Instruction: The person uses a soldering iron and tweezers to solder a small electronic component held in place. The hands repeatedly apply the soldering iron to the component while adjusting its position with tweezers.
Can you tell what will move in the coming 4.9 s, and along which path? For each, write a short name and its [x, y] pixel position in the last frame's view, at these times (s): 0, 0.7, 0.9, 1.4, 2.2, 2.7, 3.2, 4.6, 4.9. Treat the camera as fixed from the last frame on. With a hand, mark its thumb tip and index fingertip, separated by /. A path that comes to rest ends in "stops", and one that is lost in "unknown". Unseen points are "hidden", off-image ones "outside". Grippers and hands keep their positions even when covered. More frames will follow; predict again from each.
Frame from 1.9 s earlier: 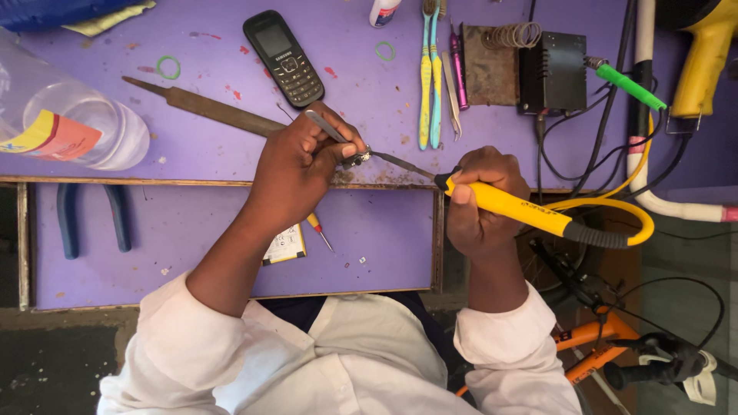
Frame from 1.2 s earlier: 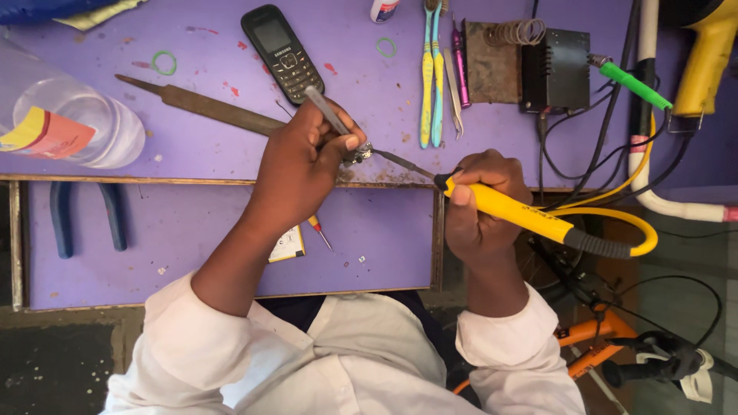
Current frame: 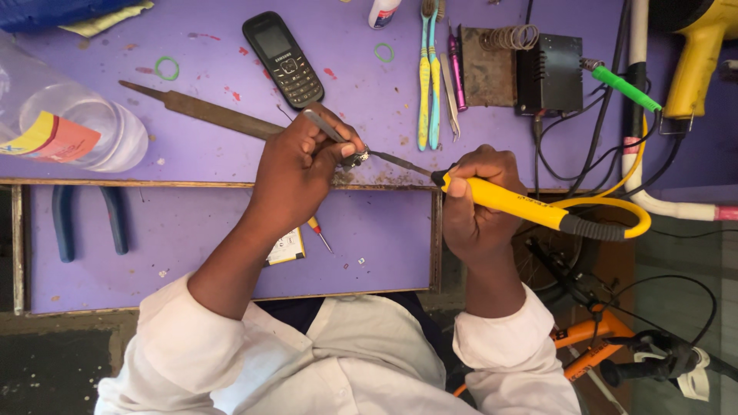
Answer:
yellow soldering iron: [505, 202] [507, 217] [507, 217] [510, 198] [513, 188] [614, 244] [625, 329] [574, 340] [580, 345]
silver tweezers: [331, 131] [333, 123] [331, 122] [332, 122] [346, 124] [298, 139] [384, 163] [384, 195] [385, 197]
left hand: [347, 145]/[343, 139] [352, 141]/[350, 134] [352, 141]/[348, 134] [349, 140]/[347, 132] [370, 145]/[363, 131] [315, 130]/[316, 120] [423, 192]/[380, 165] [380, 206]/[396, 194] [382, 205]/[396, 195]
right hand: [452, 179]/[462, 172] [460, 201]/[469, 184] [463, 201]/[472, 184] [465, 178]/[472, 170] [467, 165]/[476, 167] [614, 222]/[600, 210] [627, 319]/[614, 292] [579, 335]/[561, 309] [582, 342]/[577, 305]

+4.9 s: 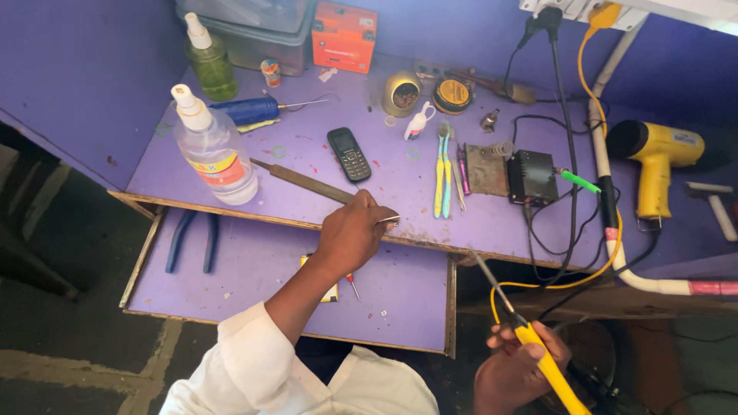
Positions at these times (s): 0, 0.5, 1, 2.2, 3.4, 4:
yellow soldering iron: [542, 360] [517, 345] [489, 326] [486, 325] [476, 324] [446, 301]
silver tweezers: [387, 219] [336, 211] [334, 187] hidden hidden [337, 152]
left hand: [385, 225]/[395, 219] [340, 187]/[358, 191] [335, 183]/[353, 182] [384, 205]/[380, 201] [377, 203]/[381, 182] [347, 162]/[348, 159]
right hand: [538, 348]/[540, 329] [503, 324]/[525, 319] [474, 312]/[491, 298] [470, 310]/[486, 299] [454, 307]/[475, 297] [419, 284]/[434, 273]

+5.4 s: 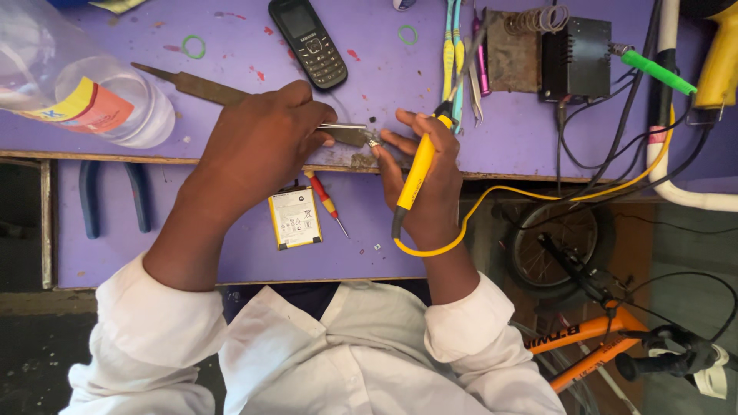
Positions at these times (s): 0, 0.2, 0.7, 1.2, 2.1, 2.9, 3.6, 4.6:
yellow soldering iron: [423, 160] [423, 160] [449, 215] [514, 288] [503, 239] [483, 247] [504, 251] [508, 235]
silver tweezers: [338, 126] [338, 122] [337, 100] [311, 90] [318, 51] [336, 51] [368, 76] [382, 95]
left hand: [325, 140]/[328, 122] [329, 136]/[328, 120] [334, 127]/[332, 96] [331, 98]/[343, 93] [325, 61]/[328, 34] [345, 73]/[352, 57] [374, 105]/[380, 83] [379, 118]/[394, 95]
right hand: [379, 149]/[421, 117] [380, 152]/[425, 118] [419, 194]/[454, 168] [505, 292]/[520, 250] [476, 230]/[490, 205] [447, 230]/[458, 209] [476, 235]/[496, 217] [475, 219]/[485, 199]

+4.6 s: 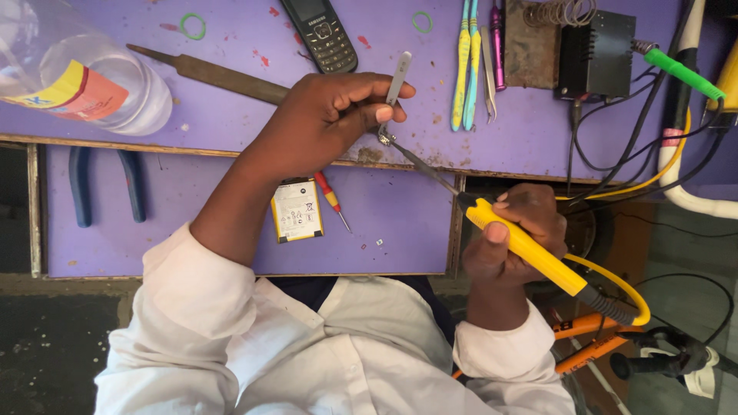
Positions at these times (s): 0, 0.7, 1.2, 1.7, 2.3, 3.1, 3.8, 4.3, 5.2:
yellow soldering iron: [522, 244] [519, 237] [523, 232] [527, 226] [525, 229] [521, 229] [511, 227] stops
silver tweezers: [394, 90] [405, 86] [410, 77] [409, 71] [420, 75] [417, 73] [418, 72] [419, 72] [424, 81]
left hand: [390, 115]/[408, 91] [398, 112]/[402, 102] [404, 101]/[399, 109] [407, 94]/[402, 102] [410, 95]/[406, 95] [410, 96]/[402, 104] [410, 94]/[403, 105] [409, 96]/[405, 102] [416, 98]/[408, 107]
right hand: [489, 227]/[498, 204] [483, 219]/[496, 200] [479, 211]/[498, 193] [480, 200]/[499, 185] [471, 202]/[489, 188] [468, 198]/[485, 187] [451, 191]/[475, 187] stops

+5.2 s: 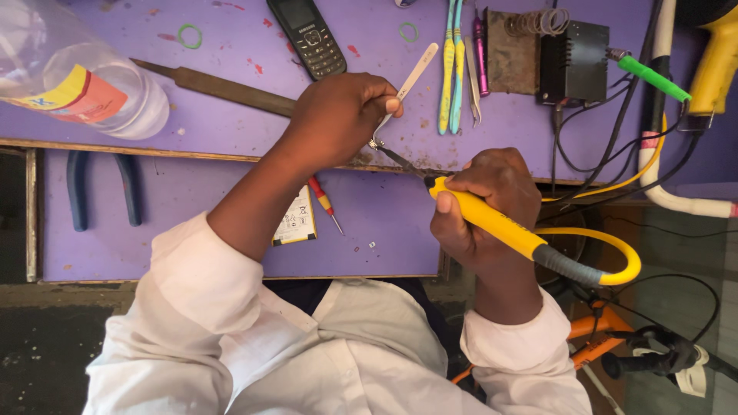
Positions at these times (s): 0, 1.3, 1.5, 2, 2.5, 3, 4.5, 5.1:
yellow soldering iron: [492, 222] [495, 225] [492, 223] [499, 230] [566, 303] [543, 289] [500, 257] [498, 247]
silver tweezers: [408, 85] [410, 84] [411, 83] [410, 87] [403, 88] [361, 73] [334, 177] [347, 176]
left hand: [400, 101]/[393, 111] [395, 103]/[393, 113] [392, 104]/[393, 115] [394, 109]/[392, 112] [397, 113]/[403, 114] [361, 97]/[374, 90] [360, 173]/[343, 160] [370, 167]/[355, 158]
right hand: [438, 189]/[457, 182] [441, 194]/[458, 189] [435, 191]/[452, 188] [443, 199]/[460, 193] [558, 289]/[554, 264] [536, 281]/[534, 257] [468, 236]/[480, 219] [467, 227]/[478, 209]

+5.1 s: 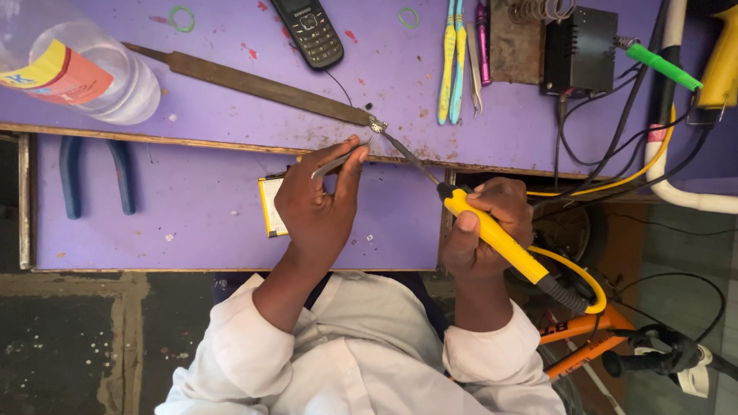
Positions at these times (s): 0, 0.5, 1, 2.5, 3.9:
yellow soldering iron: [495, 236] [494, 235] [498, 231] [506, 219] [503, 222]
silver tweezers: [339, 161] [339, 160] [347, 161] [345, 152] [336, 138]
left hand: [363, 153]/[348, 143] [363, 149]/[349, 142] [367, 150]/[353, 148] [365, 144]/[347, 143] [360, 136]/[343, 131]
right hand: [462, 215]/[474, 197] [459, 212]/[472, 196] [464, 206]/[474, 190] [465, 194]/[477, 181] [460, 194]/[476, 182]

